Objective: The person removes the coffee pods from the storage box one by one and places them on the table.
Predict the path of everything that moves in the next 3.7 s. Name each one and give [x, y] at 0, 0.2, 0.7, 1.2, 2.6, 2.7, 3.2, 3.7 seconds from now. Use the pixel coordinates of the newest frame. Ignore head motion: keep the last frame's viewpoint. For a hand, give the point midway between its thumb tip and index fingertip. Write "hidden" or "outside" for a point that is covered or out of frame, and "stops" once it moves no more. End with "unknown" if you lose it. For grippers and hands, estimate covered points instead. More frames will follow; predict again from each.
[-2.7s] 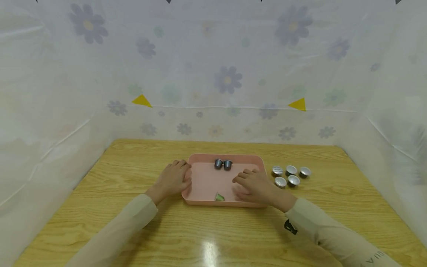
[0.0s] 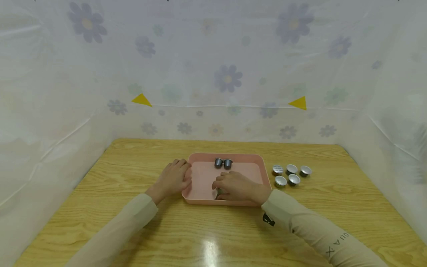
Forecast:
green coffee pod: [218, 194] [218, 193] [218, 192] [218, 192] [223, 186] [224, 185] [231, 182] [241, 178]
right hand: [217, 195] [217, 195] [217, 193] [216, 194] [222, 188] [223, 187] [231, 185] [239, 181]

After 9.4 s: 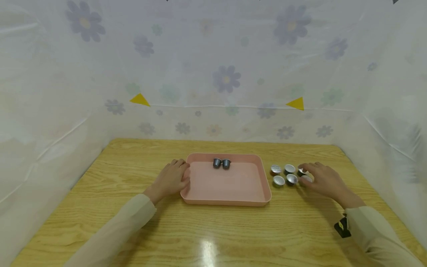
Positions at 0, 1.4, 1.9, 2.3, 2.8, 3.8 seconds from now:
right hand: [301, 174] [263, 171] [253, 170] [247, 166] [239, 162] [228, 161]

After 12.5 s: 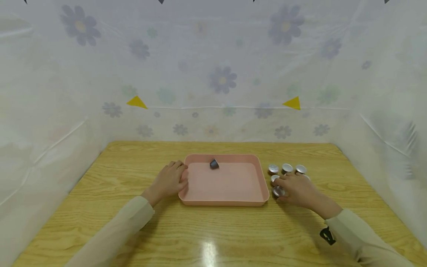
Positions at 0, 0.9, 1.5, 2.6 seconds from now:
right hand: [279, 194] [276, 185] [266, 178] [247, 171]

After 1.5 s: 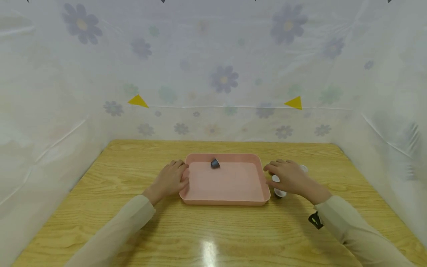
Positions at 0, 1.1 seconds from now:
right hand: [267, 178] [248, 170]

